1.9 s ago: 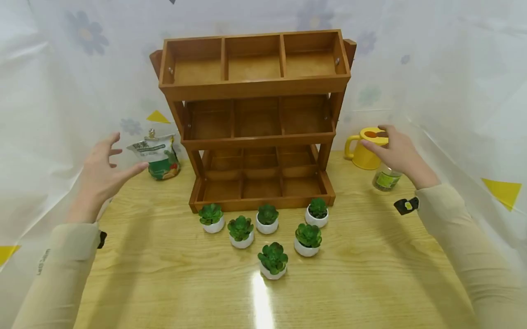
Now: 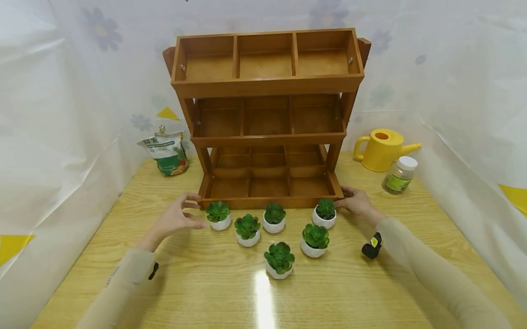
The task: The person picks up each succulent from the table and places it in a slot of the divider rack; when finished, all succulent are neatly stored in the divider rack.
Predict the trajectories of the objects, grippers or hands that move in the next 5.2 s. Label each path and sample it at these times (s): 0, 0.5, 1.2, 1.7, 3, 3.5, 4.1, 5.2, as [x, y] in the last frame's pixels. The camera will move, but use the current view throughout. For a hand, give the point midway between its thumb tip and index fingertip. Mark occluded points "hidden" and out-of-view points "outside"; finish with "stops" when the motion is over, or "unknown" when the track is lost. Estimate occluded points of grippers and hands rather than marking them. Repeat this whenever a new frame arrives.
green succulent in white pot: [219, 215] [219, 215] [218, 215] [219, 215] [220, 180] [225, 182] [229, 186] [228, 186]
left hand: [206, 210] [218, 215] [223, 217] [224, 217] [225, 181] [229, 183] [231, 187] [232, 180]

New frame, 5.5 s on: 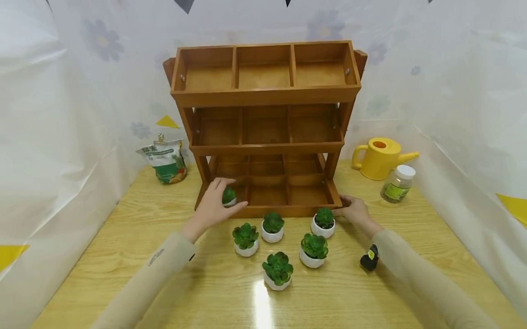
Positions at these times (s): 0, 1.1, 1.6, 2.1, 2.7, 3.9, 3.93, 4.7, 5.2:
green succulent in white pot: [245, 239] [246, 239] [245, 239] [245, 238] [245, 227] [266, 187] [267, 187] [270, 192] [271, 192]
left hand: [243, 193] [253, 239] [252, 241] [252, 242] [251, 229] [271, 189] stops

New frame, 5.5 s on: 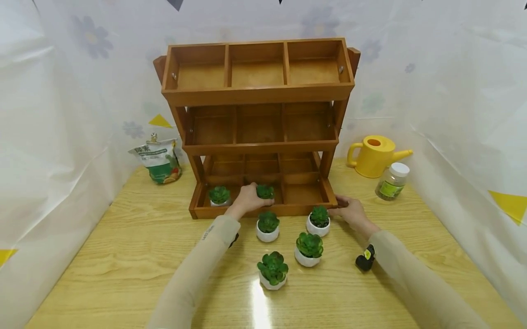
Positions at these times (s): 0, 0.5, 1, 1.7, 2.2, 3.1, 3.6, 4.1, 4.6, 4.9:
dark green succulent in white pot: [268, 227] [268, 227] [268, 227] [267, 225] [267, 225] [267, 226] [274, 214] [290, 208] [294, 200] [297, 191]
left hand: [267, 192] [266, 192] [274, 215] [271, 225] [271, 226] [272, 228] [278, 216] [294, 210] [298, 203] [302, 193]

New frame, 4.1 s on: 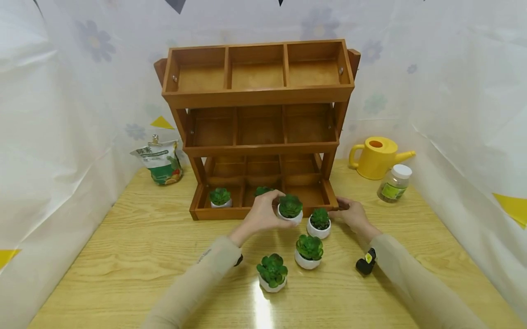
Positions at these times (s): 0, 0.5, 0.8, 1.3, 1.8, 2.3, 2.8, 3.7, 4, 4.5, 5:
dark green succulent in white pot: [290, 209] [294, 202] [298, 193] [306, 186] [311, 184] [310, 188] [311, 192] [311, 194] stops
left hand: [294, 212] [298, 205] [302, 195] [309, 187] [314, 185] [311, 189] [313, 194] [311, 191] [312, 191] [306, 191] [279, 220]

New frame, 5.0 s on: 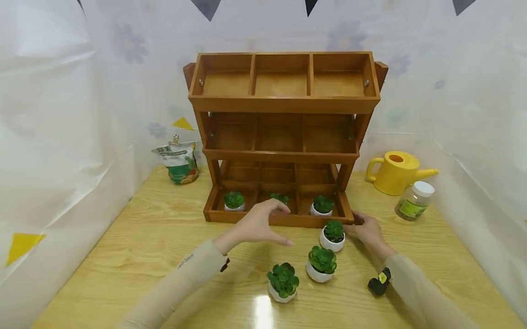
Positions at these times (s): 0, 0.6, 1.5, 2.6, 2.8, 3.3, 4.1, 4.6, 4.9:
leafy succulent in white pot: [282, 281] [282, 281] [283, 282] [261, 236] [248, 213] [231, 158] [230, 132] [233, 135] [234, 136]
left hand: [294, 228] [284, 282] [288, 286] [266, 239] [254, 215] [236, 160] [234, 132] [237, 135] [237, 137]

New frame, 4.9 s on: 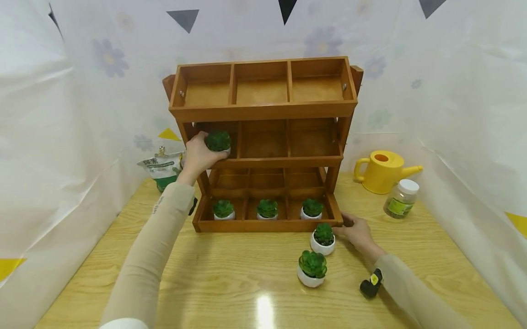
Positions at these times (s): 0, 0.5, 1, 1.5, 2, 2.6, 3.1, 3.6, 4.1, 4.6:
left hand: [222, 145] [221, 146] [219, 147] [220, 146] [222, 144] [287, 217] [310, 263] [317, 269] stops

